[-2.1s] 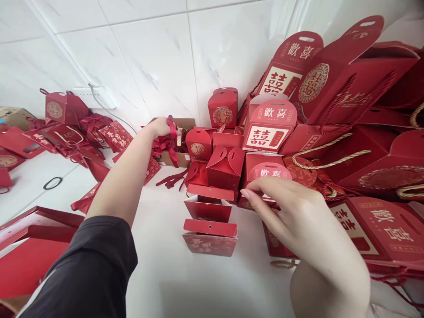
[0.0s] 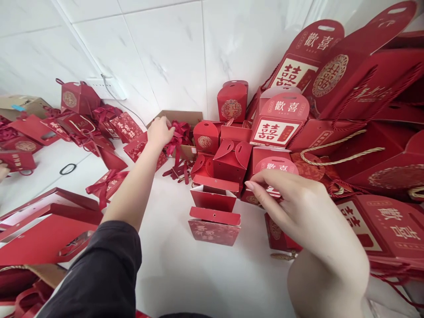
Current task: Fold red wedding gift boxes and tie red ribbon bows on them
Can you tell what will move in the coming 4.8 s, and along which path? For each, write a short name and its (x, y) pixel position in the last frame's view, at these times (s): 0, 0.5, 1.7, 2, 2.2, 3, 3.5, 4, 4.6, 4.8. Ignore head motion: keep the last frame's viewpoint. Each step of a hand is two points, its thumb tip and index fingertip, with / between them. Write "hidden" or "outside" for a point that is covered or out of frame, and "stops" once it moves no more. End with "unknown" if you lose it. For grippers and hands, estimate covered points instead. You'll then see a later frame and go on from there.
red handle strap: hidden hidden (159, 148) (163, 151) (163, 155) (175, 145) (236, 186) (255, 244) (255, 259) (222, 260)
left hand: (177, 130)/(172, 127) (181, 168)/(182, 164) (151, 153)/(159, 145) (156, 152)/(155, 144) (160, 155)/(161, 148) (167, 156)/(166, 147) (195, 188)/(206, 184) (204, 221)/(205, 230) (210, 239)/(209, 242) (211, 245)/(210, 246)
right hand: (254, 185)/(255, 191) (251, 188)/(253, 195) (241, 191)/(243, 197) (237, 191)/(242, 200) (235, 192)/(240, 200) (225, 193)/(226, 197) (225, 182)/(220, 181) (224, 232)/(213, 237) (215, 239)/(204, 239) (214, 239)/(212, 242)

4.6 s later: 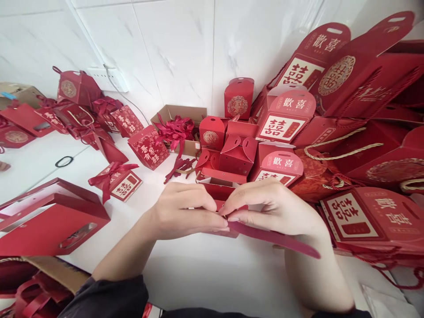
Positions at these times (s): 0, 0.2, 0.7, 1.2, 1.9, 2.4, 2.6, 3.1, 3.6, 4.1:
red handle strap: (272, 237) (239, 240) (271, 231) (264, 231) (254, 247) (270, 274) (273, 286) (240, 160) (267, 166) (333, 182)
left hand: (225, 222)/(225, 225) (226, 228)/(226, 228) (225, 214)/(223, 214) (218, 198)/(227, 195) (222, 210)/(228, 211) (229, 230)/(235, 234) (230, 232)/(236, 237) (223, 186)/(224, 188) (225, 191)/(229, 192) (208, 206)/(216, 201)
right hand: (233, 220)/(222, 221) (231, 221)/(229, 224) (233, 216)/(229, 206) (234, 199)/(232, 199) (243, 214)/(230, 213) (246, 234)/(243, 239) (247, 236)/(242, 242) (241, 196)/(239, 184) (235, 193)/(235, 185) (273, 182)/(274, 179)

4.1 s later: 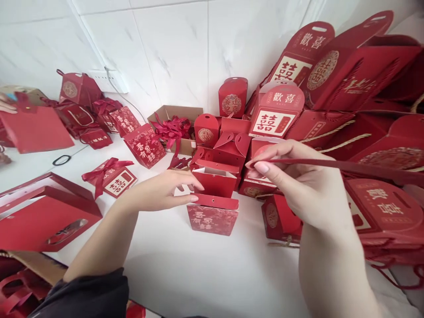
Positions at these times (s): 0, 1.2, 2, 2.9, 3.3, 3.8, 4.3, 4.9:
red floral gift box: (213, 216) (226, 236) (242, 249) (246, 230) (246, 230) (249, 241) (254, 254) (250, 255)
red handle strap: (311, 163) outside outside (271, 246) (261, 248) (226, 228) (252, 219) (245, 222)
left hand: (196, 199)/(205, 195) (199, 224)/(192, 238) (236, 230)/(253, 230) (242, 211)/(245, 215) (244, 212)/(247, 216) (251, 225)/(248, 223) (247, 246)/(240, 243) (240, 243)/(240, 235)
right hand: (256, 167)/(258, 165) (259, 276)/(250, 287) (305, 262)/(310, 262) (264, 217)/(251, 216) (266, 217)/(253, 217) (262, 225)/(258, 227) (271, 211)/(254, 203) (254, 226)/(251, 231)

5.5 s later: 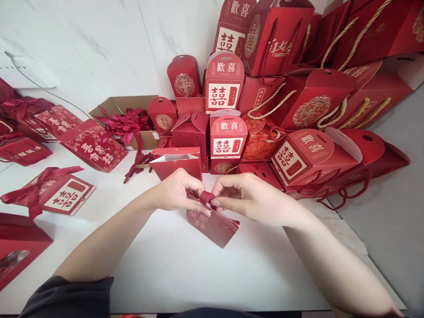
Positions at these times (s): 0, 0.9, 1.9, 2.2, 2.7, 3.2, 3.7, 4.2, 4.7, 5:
left hand: (209, 217)/(203, 211) (210, 216)/(207, 210) (208, 223)/(199, 215) (207, 222)/(199, 214) (207, 221)/(199, 213) (206, 220)/(200, 212) (206, 219)/(200, 212) (207, 219)/(200, 212) (208, 220)/(200, 211) (207, 218)/(207, 203)
right hand: (215, 201)/(215, 206) (215, 195)/(219, 197) (215, 200)/(214, 206) stops

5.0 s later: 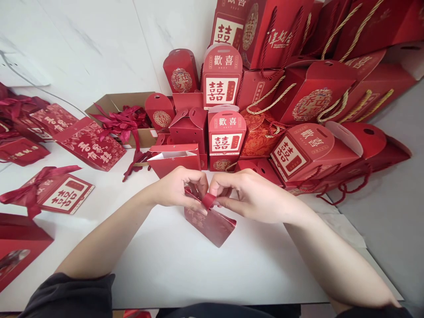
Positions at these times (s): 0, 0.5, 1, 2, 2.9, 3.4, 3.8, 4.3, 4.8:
red floral gift box: (210, 223) (208, 225) (207, 225) (209, 201) (210, 201) (210, 202) stops
red handle strap: (208, 201) (201, 204) (199, 200) (210, 169) (209, 171) (211, 175) (211, 176) (211, 178) (208, 178)
left hand: (206, 215)/(205, 200) (205, 214)/(204, 209) (204, 210)/(201, 205) (207, 192)/(211, 187) (206, 185)/(204, 189) (208, 186)/(208, 189) (208, 187)/(209, 188) (213, 194)/(211, 189) (204, 187)/(198, 192)
right hand: (220, 201)/(213, 204) (219, 203)/(211, 209) (211, 202)/(211, 207) (216, 183)/(218, 186) (214, 176)/(220, 182) (215, 189)/(223, 186) (217, 189)/(221, 188) (221, 187)/(221, 190) (220, 185)/(218, 192)

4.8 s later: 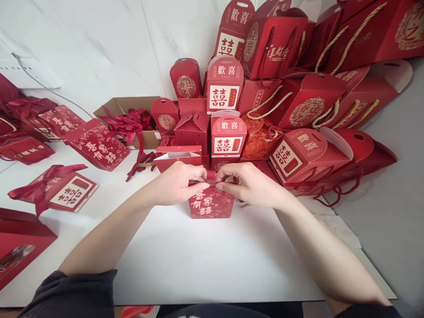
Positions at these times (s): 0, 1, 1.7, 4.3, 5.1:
red floral gift box: (211, 201) (211, 201) (209, 200) outside outside
red handle strap: (211, 177) (208, 176) (213, 173) outside hidden
red gift box with window: (178, 158) (178, 158) (178, 158) (178, 158) (198, 182)
right hand: (223, 184)/(221, 190) (214, 175)/(224, 176) (219, 183)/(221, 186) (247, 172)/(242, 172) (216, 176)/(214, 153)

